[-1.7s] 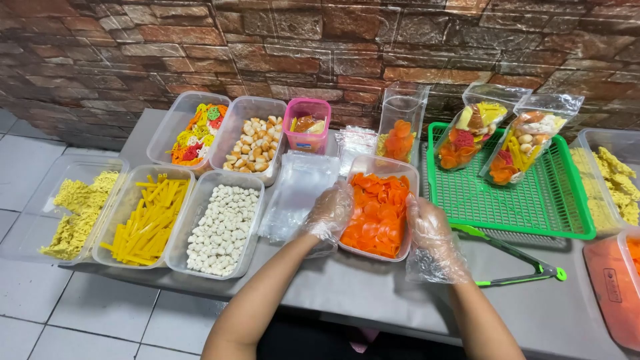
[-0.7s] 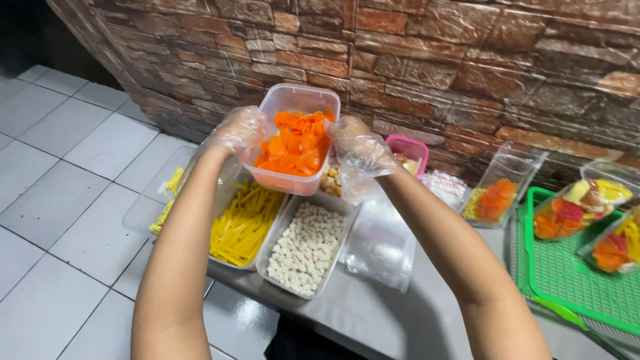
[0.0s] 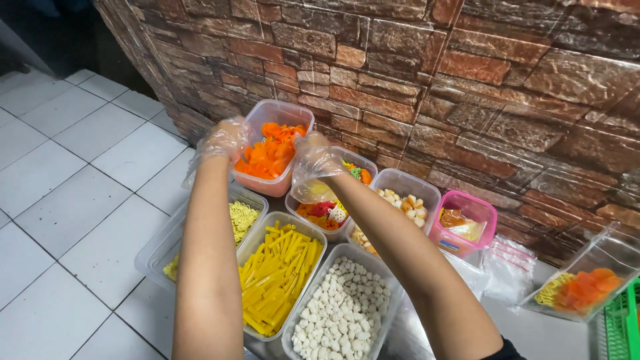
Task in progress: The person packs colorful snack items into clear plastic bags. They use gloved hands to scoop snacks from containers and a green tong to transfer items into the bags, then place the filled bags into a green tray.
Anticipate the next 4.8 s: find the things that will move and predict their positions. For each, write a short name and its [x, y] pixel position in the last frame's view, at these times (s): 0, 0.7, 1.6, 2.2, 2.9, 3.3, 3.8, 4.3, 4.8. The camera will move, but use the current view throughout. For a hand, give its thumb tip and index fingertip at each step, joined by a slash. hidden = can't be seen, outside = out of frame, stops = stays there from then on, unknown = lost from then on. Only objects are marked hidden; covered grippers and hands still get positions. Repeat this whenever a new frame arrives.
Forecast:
clear tub of orange chips: [272, 148] [272, 168] stops
clear bag with noodles and orange chips: [585, 280] [585, 280] [585, 280] [571, 269] [588, 323] [529, 316] [530, 315] [522, 321] [523, 331]
left hand: [246, 133]/[244, 133] [250, 152]/[251, 150] [507, 266]/[492, 243] [593, 307]/[546, 250] [617, 359]/[566, 310] [593, 358]/[540, 312] [584, 354]/[537, 317] [518, 327]/[535, 344] [511, 337]/[522, 339]
right hand: [291, 139]/[299, 148] [289, 165]/[291, 164] [480, 294]/[475, 286] [540, 337]/[534, 324] [531, 337]/[530, 335] [528, 342]/[525, 339] [522, 344]/[518, 342] [538, 356]/[537, 350] [517, 359]/[513, 353]

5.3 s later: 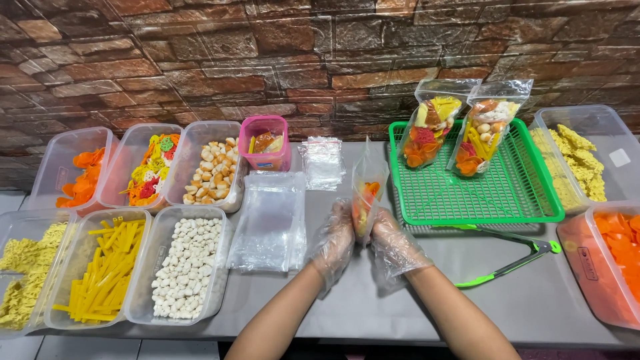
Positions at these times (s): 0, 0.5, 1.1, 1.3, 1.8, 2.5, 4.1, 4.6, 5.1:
clear bag with noodles and orange chips: [367, 195] [356, 199] [332, 193] [338, 188] [354, 180] [344, 189] [336, 195] [355, 196] [344, 193]
left hand: [353, 210]/[365, 210] [386, 230]/[371, 205] [355, 210]/[310, 187] [366, 210]/[315, 184] [376, 211]/[359, 193] [378, 201]/[359, 187] [353, 199]/[340, 191] [381, 228]/[337, 175] [374, 214]/[333, 176]
right hand: [359, 217]/[354, 219] [351, 228]/[345, 222] [348, 242]/[341, 196] [345, 228]/[345, 201] [353, 211]/[361, 190] [348, 233]/[368, 181] [335, 251]/[356, 191] [357, 212]/[359, 182] [343, 229]/[350, 188]

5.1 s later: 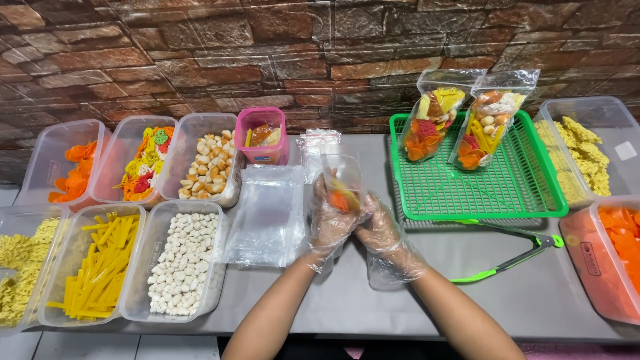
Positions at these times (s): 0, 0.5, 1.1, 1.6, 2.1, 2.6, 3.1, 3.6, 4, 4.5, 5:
clear bag with noodles and orange chips: [342, 187] [352, 178] [354, 172] [349, 179] [356, 173] [362, 182] [349, 185] [332, 181] [335, 183] [347, 183] [340, 187]
left hand: [373, 208]/[331, 169] [373, 194]/[357, 175] [366, 184]/[355, 164] [371, 203]/[349, 169] [369, 198]/[353, 167] [355, 213]/[356, 175] [379, 216]/[347, 169] [368, 205]/[347, 176] [364, 206]/[353, 192] [367, 199]/[353, 169] [370, 200]/[353, 179]
right hand: [341, 223]/[348, 181] [364, 205]/[377, 173] [340, 223]/[367, 171] [356, 208]/[377, 171] [341, 225]/[374, 174] [354, 225]/[370, 171] [345, 240]/[356, 185] [335, 241]/[347, 181] [334, 233]/[342, 189] [334, 234]/[356, 180] [332, 234]/[351, 188]

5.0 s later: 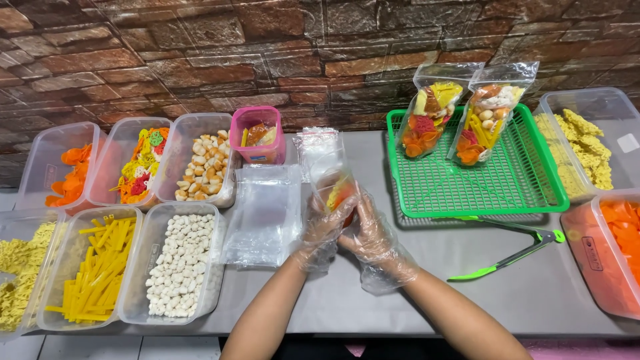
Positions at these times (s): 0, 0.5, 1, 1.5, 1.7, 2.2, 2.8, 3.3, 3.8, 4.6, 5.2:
clear bag with noodles and orange chips: [338, 185] [368, 160] [367, 130] [369, 110] [370, 109] [364, 112] stops
clear tub of multicolored lattice crackers: [133, 163] [133, 163] [133, 163] [133, 163] [133, 163] [133, 163] [133, 163] [133, 163] [133, 163] [127, 163] [112, 153]
left hand: [368, 198]/[351, 177] [357, 191]/[335, 168] [352, 192]/[335, 170] [352, 192]/[339, 172] [351, 192]/[339, 172] [350, 193]/[340, 174] [353, 191]/[346, 183] [235, 177]/[231, 171] [98, 160]/[97, 155] [101, 155]/[102, 147] [97, 151]/[95, 152]
right hand: [331, 233]/[350, 186] [349, 186]/[392, 158] [338, 152]/[391, 131] [342, 136]/[388, 117] [341, 138]/[389, 118] [343, 149]/[390, 127] [357, 195]/[354, 179] [263, 192]/[263, 196] [164, 164]/[170, 162] [155, 119]/[164, 116] [152, 103]/[162, 108]

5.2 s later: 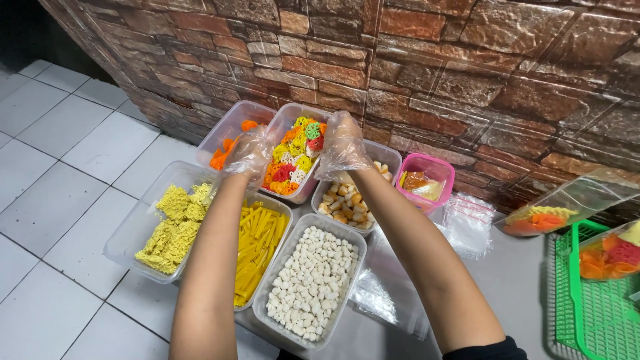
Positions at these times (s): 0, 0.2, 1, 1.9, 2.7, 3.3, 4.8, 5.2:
clear bag with noodles and orange chips: [552, 210] [552, 210] [552, 210] [552, 210] [534, 208] [486, 206] [446, 265] [448, 264]
clear tub of multicolored lattice crackers: [294, 153] [290, 147] [322, 182] [482, 297] [513, 335] stops
left hand: [275, 143]/[268, 141] [272, 132]/[265, 138] [305, 160]/[292, 163] [440, 273]/[431, 259] [488, 254]/[455, 233] [534, 271]/[509, 201] [495, 337]/[494, 252] [500, 336]/[500, 255]
right hand: [331, 117]/[332, 123] [322, 122]/[324, 128] [345, 164]/[348, 164] [522, 293]/[527, 295] [586, 227]/[616, 200] [566, 241]/[567, 246] outside outside

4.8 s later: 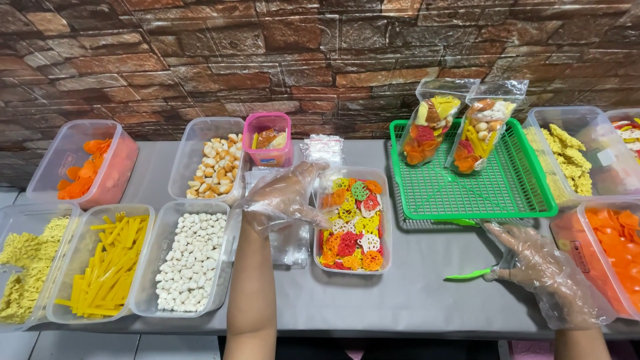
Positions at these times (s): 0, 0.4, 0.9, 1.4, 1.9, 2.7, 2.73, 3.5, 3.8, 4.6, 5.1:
green and black tongs: [497, 252] [478, 249] [408, 219] [403, 205] [407, 206] [427, 196] [430, 196] [397, 188] [436, 182] [418, 165] [391, 186]
right hand: [488, 277]/[488, 225] [472, 277]/[462, 224] [394, 241]/[387, 201] [392, 224]/[398, 210] [409, 222]/[405, 218] [406, 194]/[409, 200] [411, 190]/[414, 199] [375, 190]/[367, 182] [405, 180]/[394, 172] [398, 167]/[389, 167] [371, 185]/[359, 184]

